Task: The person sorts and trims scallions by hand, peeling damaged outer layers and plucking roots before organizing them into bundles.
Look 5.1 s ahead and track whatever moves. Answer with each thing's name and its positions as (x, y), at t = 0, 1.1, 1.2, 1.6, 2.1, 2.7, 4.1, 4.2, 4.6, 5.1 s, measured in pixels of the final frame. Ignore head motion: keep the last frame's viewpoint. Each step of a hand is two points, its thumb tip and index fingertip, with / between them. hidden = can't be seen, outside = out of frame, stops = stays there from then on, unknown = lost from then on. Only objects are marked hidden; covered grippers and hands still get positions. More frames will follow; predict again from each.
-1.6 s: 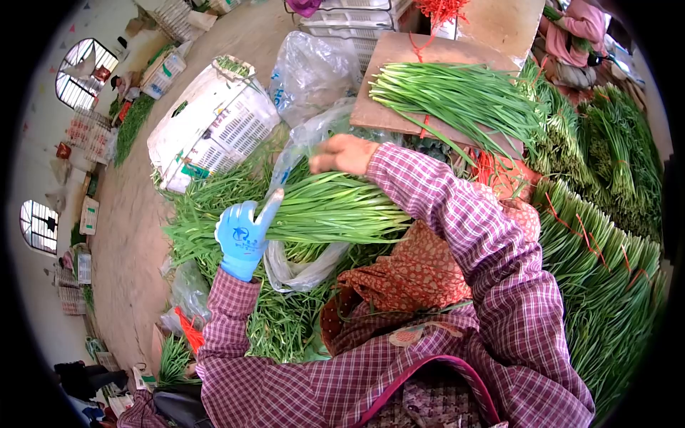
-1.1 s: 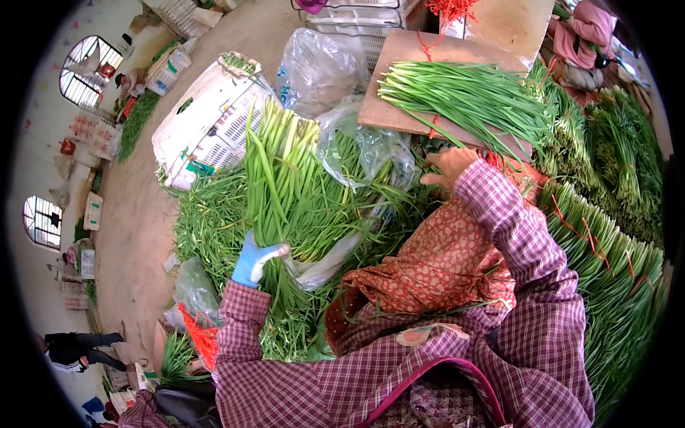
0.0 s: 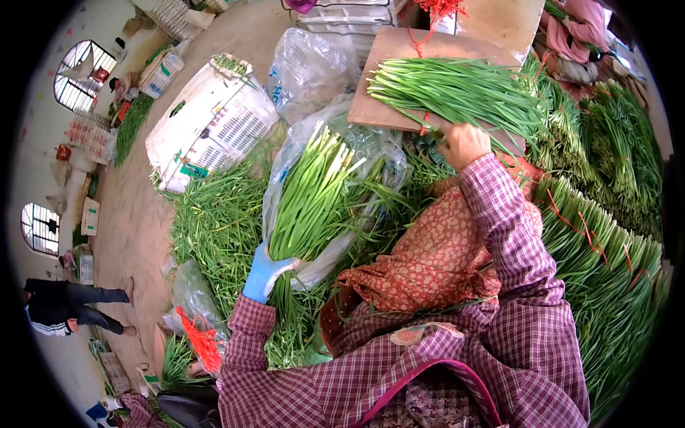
bunch of green scallions: (302, 214) (279, 213) (269, 215) (275, 214) (314, 227) (316, 219) (308, 219) (308, 219) (304, 223) (320, 222)
left hand: (300, 262)/(287, 228) (286, 256)/(275, 236) (279, 252)/(274, 238) (284, 245)/(297, 241) (323, 268)/(331, 264) (328, 268)/(327, 252) (321, 265)/(312, 245) (318, 262)/(307, 244) (314, 267)/(303, 247) (324, 269)/(313, 244)
right hand: (440, 145)/(442, 135) (477, 121)/(483, 119) (465, 126)/(469, 123) (345, 193)/(350, 187) (322, 211)/(314, 206) (330, 195)/(360, 153) (347, 183)/(352, 170) (364, 169)/(372, 164) (436, 148)/(440, 128) (341, 181)/(334, 171)

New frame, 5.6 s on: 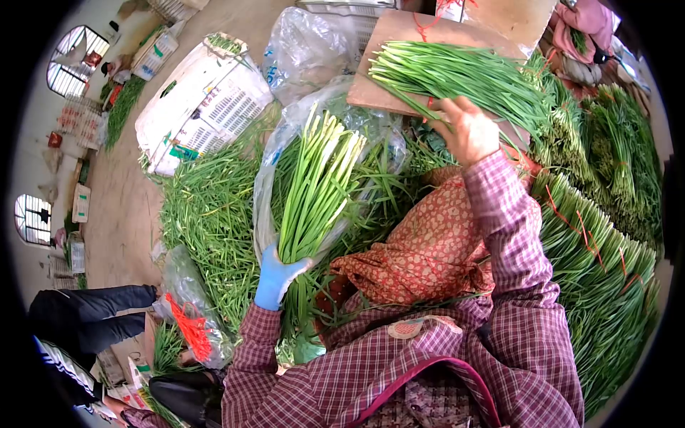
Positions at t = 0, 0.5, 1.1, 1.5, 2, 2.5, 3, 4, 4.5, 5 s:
bunch of green scallions: (311, 209) (320, 209) (316, 207) (312, 207) (295, 211) (290, 204) (286, 203) (281, 201) (276, 199) (241, 217)
left hand: (310, 260)/(299, 232) (313, 261)/(296, 230) (309, 259)/(292, 228) (304, 257)/(287, 229) (294, 256)/(277, 229) (292, 248)/(270, 219) (284, 245)/(266, 220) (275, 245)/(248, 213) (273, 238)/(244, 208) (256, 254)/(262, 247)
right hand: (433, 122)/(439, 110) (407, 116)/(415, 114) (370, 116)/(371, 114) (363, 122)/(371, 115) (463, 66)/(454, 69) (322, 198)/(335, 196) (364, 182)/(368, 169) (347, 174)/(352, 164) (314, 168)/(334, 157) (408, 179)/(415, 161)

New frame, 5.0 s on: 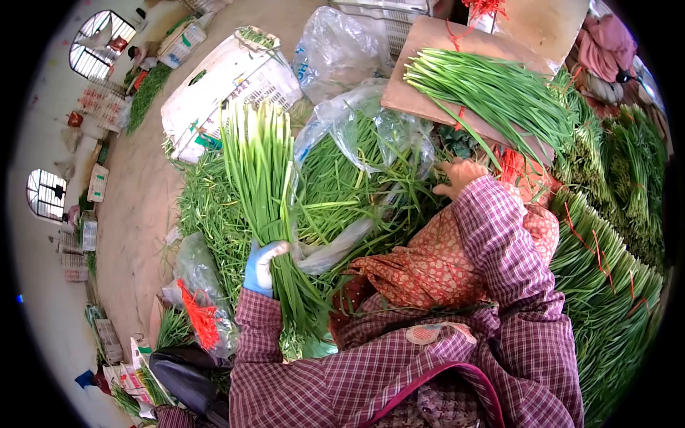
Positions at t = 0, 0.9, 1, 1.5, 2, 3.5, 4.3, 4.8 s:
bunch of green scallions: (268, 209) (298, 205) (296, 206) (305, 216) (303, 218) (439, 186) (389, 227) (395, 228)
left hand: (280, 247)/(286, 240) (307, 257)/(317, 249) (307, 257)/(317, 250) (310, 271)/(318, 270) (315, 273)/(322, 272) (460, 252)/(474, 249) (291, 173)/(345, 115) (336, 161)/(358, 129)
right hand: (436, 186)/(443, 169) (324, 177)/(345, 153) (327, 181)/(344, 155) (382, 122)/(383, 117) (366, 174)/(365, 166) (473, 152)/(408, 158) (375, 223)/(366, 197) (416, 136)/(412, 143)

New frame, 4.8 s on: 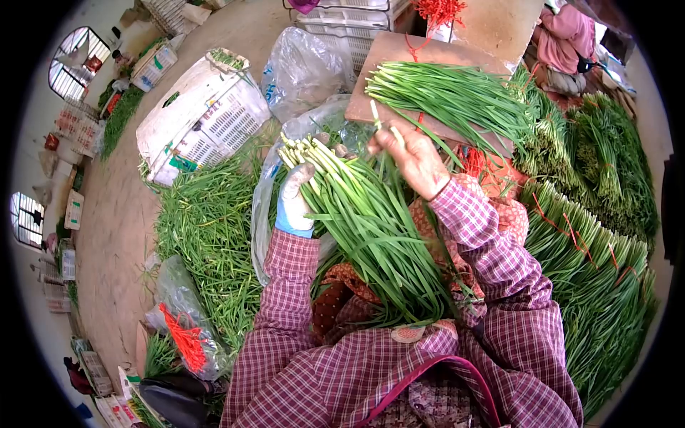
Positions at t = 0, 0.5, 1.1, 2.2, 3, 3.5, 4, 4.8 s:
bunch of green scallions: (364, 225) (365, 224) (372, 217) (371, 226) (377, 226) (373, 236) (373, 232) (365, 234)
left hand: (306, 166)/(324, 137) (315, 164)/(336, 140) (323, 171)/(346, 154) (325, 172)/(342, 133) (349, 179)/(354, 147) (348, 192)/(357, 160) (345, 190)/(348, 161) (330, 193)/(343, 148)
right hand: (376, 138)/(373, 146) (349, 199)/(371, 165) (386, 156)/(379, 139) (360, 193)/(372, 169) (369, 176)/(359, 166) (405, 111)/(393, 121) (354, 181)/(359, 170) (386, 130)/(402, 118)

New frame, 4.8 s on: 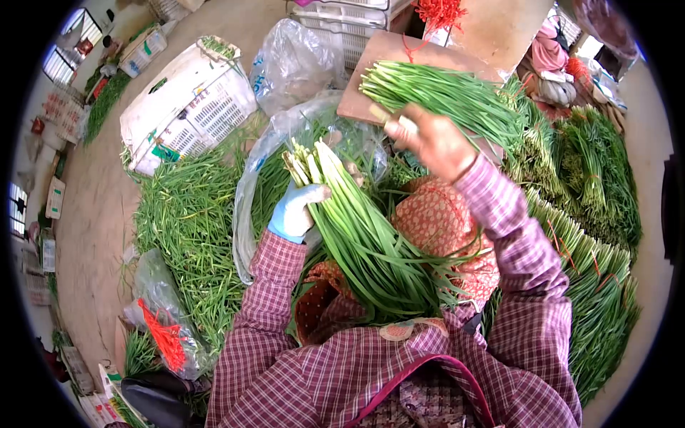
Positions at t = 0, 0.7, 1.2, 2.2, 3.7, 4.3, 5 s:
bunch of green scallions: (359, 233) (354, 231) (367, 231) (223, 116) (397, 237) (407, 243) (410, 245)
left hand: (325, 190)/(339, 144) (315, 190)/(328, 169) (327, 187)/(338, 158) (138, 51)/(152, 42) (464, 305)/(471, 295) (469, 298)/(473, 287) (479, 297)/(474, 289)
right hand: (386, 129)/(399, 118) (342, 168)/(343, 160) (329, 147)/(335, 113) (365, 131)/(364, 95) (429, 240)/(434, 230) (475, 235)/(478, 228) (520, 213)/(521, 219)

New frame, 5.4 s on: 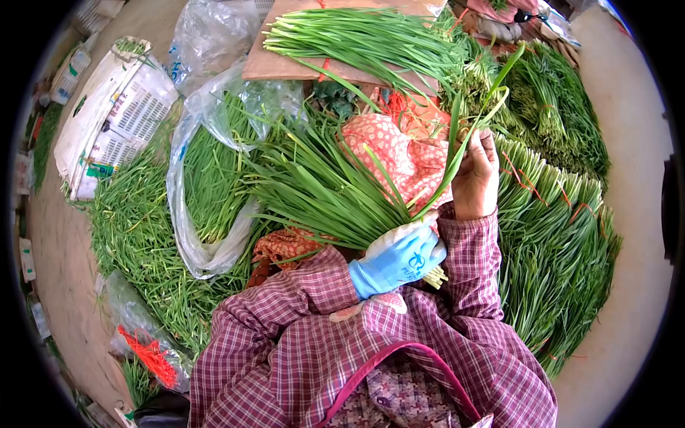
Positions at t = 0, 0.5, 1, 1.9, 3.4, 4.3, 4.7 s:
left hand: (434, 248)/(427, 244) (426, 253)/(426, 251) (424, 255)/(427, 249) (433, 248)/(437, 237) (426, 254)/(429, 245) stops
right hand: (474, 133)/(477, 134) (534, 94)/(523, 87) (397, 195)/(399, 186) (502, 160)/(499, 158) (396, 178)/(395, 174) (357, 162)/(371, 154) (370, 146)/(372, 143)

